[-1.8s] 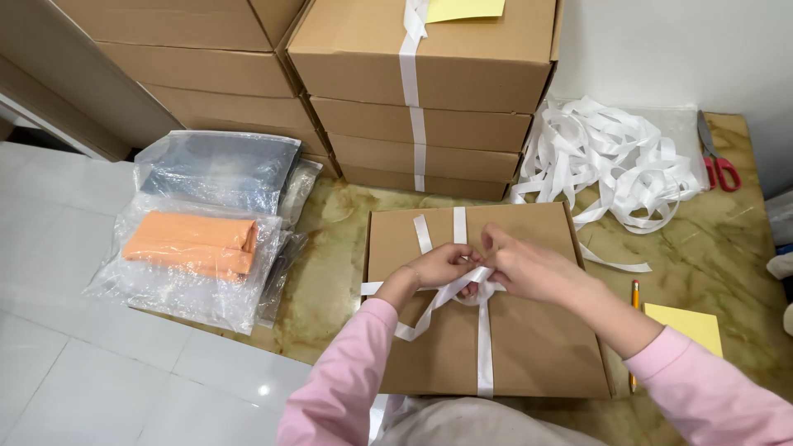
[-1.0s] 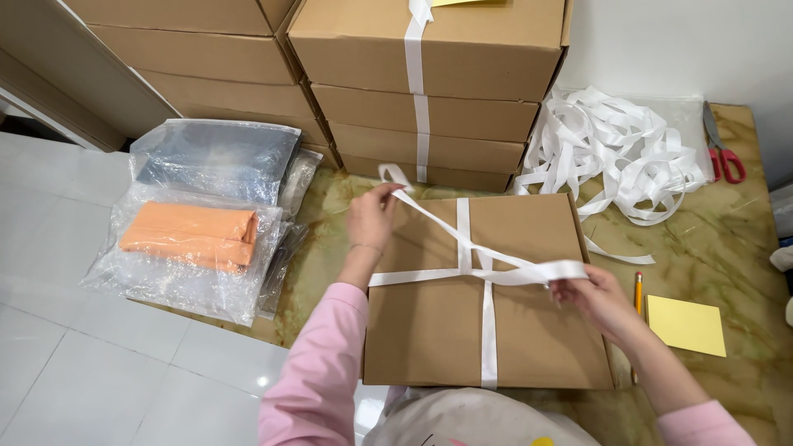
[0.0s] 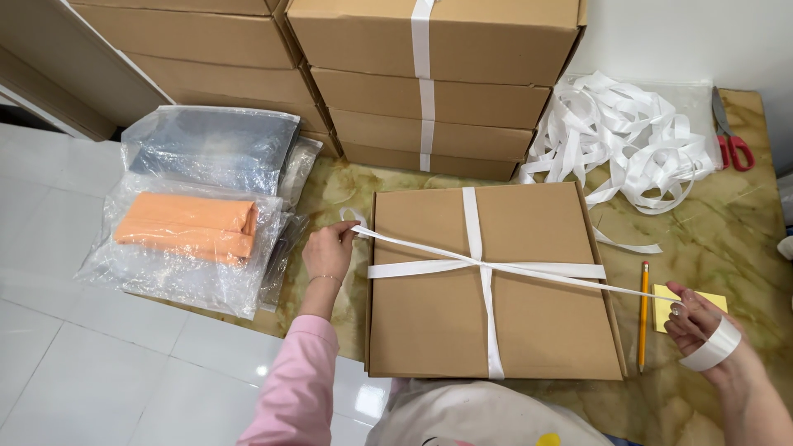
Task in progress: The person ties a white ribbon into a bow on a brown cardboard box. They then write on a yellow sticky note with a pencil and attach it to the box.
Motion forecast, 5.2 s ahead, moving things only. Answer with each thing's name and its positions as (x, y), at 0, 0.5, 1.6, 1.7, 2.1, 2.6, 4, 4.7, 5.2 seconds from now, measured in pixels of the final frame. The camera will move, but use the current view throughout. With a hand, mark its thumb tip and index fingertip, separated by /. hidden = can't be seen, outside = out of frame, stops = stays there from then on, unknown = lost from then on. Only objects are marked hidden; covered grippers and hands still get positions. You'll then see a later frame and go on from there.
left hand: (350, 231)/(357, 225) (347, 247)/(353, 243) (450, 280)/(435, 278) (448, 273)/(435, 273) (437, 259)/(432, 264) (467, 268)/(467, 275) (500, 241)/(474, 227) (478, 260)/(479, 240) (476, 256)/(479, 239)
right hand: (680, 300)/(666, 286) (681, 300)/(674, 291) (542, 309)/(549, 307) (537, 312)/(543, 311) (563, 289)/(558, 299) (563, 294)/(559, 296) (501, 232)/(497, 234) (507, 263)/(503, 257) (502, 258)/(493, 257)

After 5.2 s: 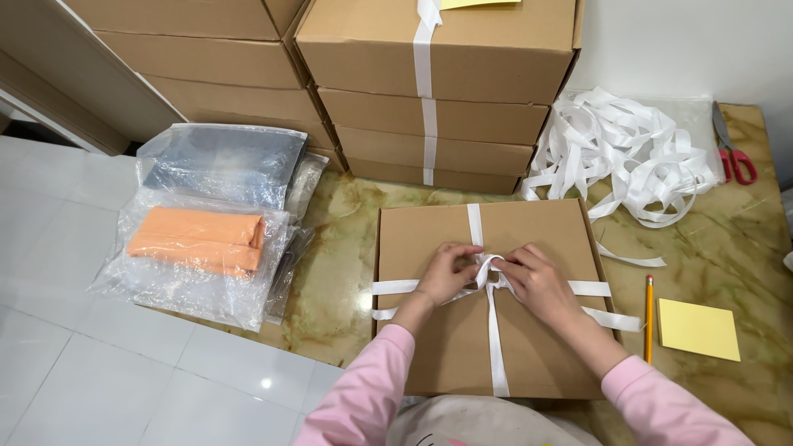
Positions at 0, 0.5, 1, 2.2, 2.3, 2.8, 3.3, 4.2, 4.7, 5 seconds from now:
left hand: (477, 267)/(480, 249) (452, 263)/(448, 262) (433, 270)/(432, 261) (459, 242)/(446, 254) (456, 246)/(445, 255) (443, 245)/(439, 258) (435, 247)/(434, 253) (517, 336)/(525, 319) (532, 350)/(523, 345) (536, 358)/(527, 343)
right hand: (503, 268)/(494, 267) (530, 288)/(521, 286) (555, 298)/(555, 271) (526, 318)/(533, 320) (534, 310)/(540, 311) (528, 307)/(542, 288) (537, 297)/(560, 283) (540, 313)/(543, 326) (536, 295)/(532, 310) (537, 291)/(533, 311)

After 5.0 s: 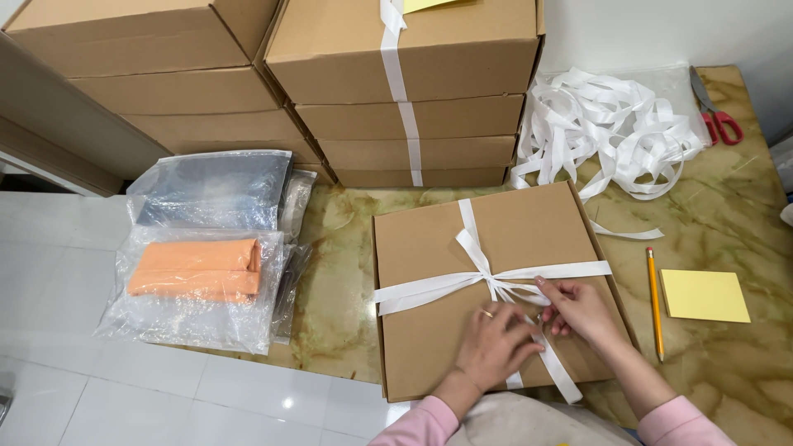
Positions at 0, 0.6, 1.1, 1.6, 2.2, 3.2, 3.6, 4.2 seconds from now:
left hand: (544, 346)/(534, 332) (459, 231)/(452, 238) (433, 261)/(431, 258) (430, 270)/(397, 252) (434, 322)/(430, 322) (501, 312)/(497, 280) (499, 311)/(497, 280) (460, 242)/(449, 243)
right hand: (537, 279)/(537, 299) (539, 297)/(540, 300) (555, 287)/(566, 267) (572, 294)/(583, 278) (512, 370)/(515, 361) (547, 369)/(549, 363) (566, 383)/(571, 385) (529, 314)/(552, 301)

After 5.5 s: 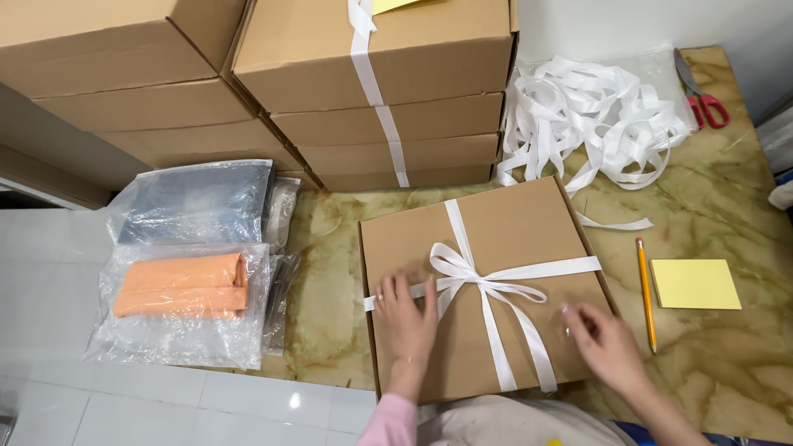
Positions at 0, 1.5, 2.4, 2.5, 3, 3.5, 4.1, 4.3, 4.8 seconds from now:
yellow pencil: (647, 295) (646, 291) outside (772, 272) (705, 264) (739, 253) (625, 297) (597, 293) (642, 293)
yellow sticky note pad: (695, 284) (695, 284) (695, 284) (695, 284) (665, 279) (663, 274) (598, 338) (580, 331) (570, 335)
left hand: (429, 281)/(412, 279) (367, 315)/(343, 306) (375, 298)/(374, 287) (375, 296)/(375, 286) (371, 297)/(371, 289) (467, 297)/(479, 275) (578, 361)/(564, 310) (571, 366)/(539, 298) (555, 368)/(530, 303)
right hand: (565, 311)/(566, 331) (629, 315)/(652, 329) (792, 302)/(784, 299) (767, 300)/(772, 298) (659, 274)/(723, 293) (680, 269)/(712, 279) (600, 334)/(626, 334) (583, 327)/(610, 329) (606, 278)/(572, 309)

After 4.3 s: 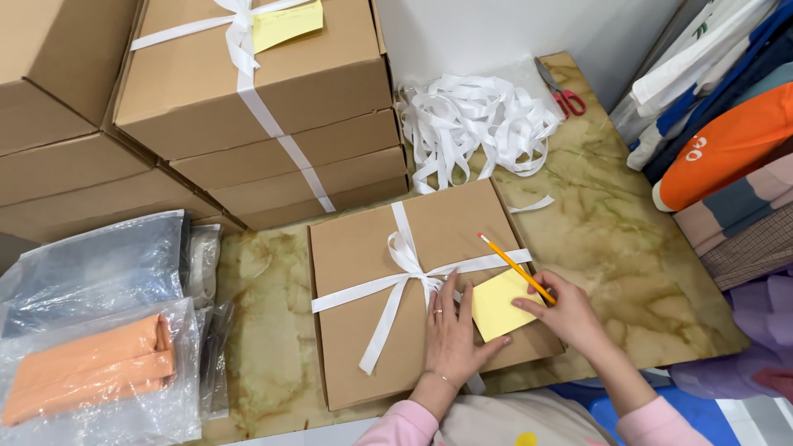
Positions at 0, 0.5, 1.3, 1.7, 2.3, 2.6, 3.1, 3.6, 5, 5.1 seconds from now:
yellow pencil: (518, 269) (548, 258) (587, 306) (559, 304) (541, 298) (542, 297) (547, 297) (545, 299) (546, 305) (548, 308)
left hand: (510, 340)/(469, 285) (496, 346)/(462, 291) (493, 344)/(460, 295) (493, 350)/(474, 307) (491, 343)/(456, 297) stops
right hand: (514, 303)/(536, 298) (520, 253)/(499, 288) (505, 283)/(513, 296) (482, 278)/(489, 277) (474, 285)/(492, 309) (476, 285)/(494, 307) (483, 282)/(500, 306) (482, 283)/(499, 308) (488, 283)/(504, 309) (489, 281)/(502, 309)

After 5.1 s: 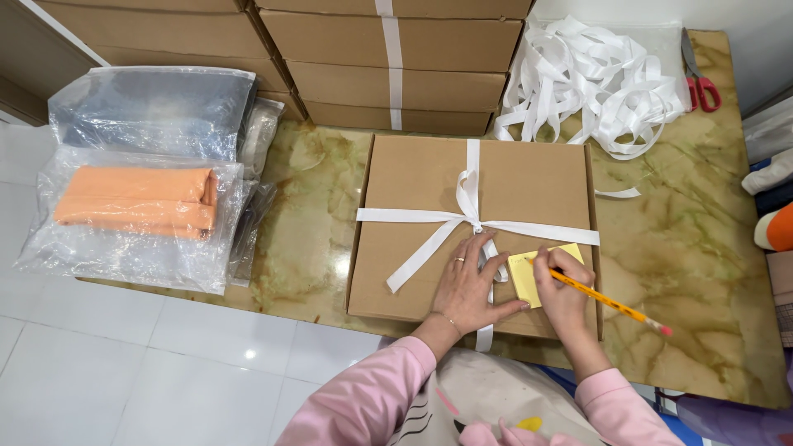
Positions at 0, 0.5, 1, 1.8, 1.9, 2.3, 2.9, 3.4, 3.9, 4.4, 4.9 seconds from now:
yellow pencil: (600, 296) (632, 289) (619, 288) (615, 287) (620, 287) (616, 287) (618, 289) stops
right hand: (544, 250)/(548, 282) (561, 237)/(569, 239) (544, 249)/(555, 274) (547, 249)/(557, 276) (550, 248)/(559, 277) (549, 249)/(558, 277) (552, 248)/(562, 277) (554, 247)/(563, 276) (557, 247)/(564, 277) (561, 248)/(566, 278) (556, 245)/(560, 274)

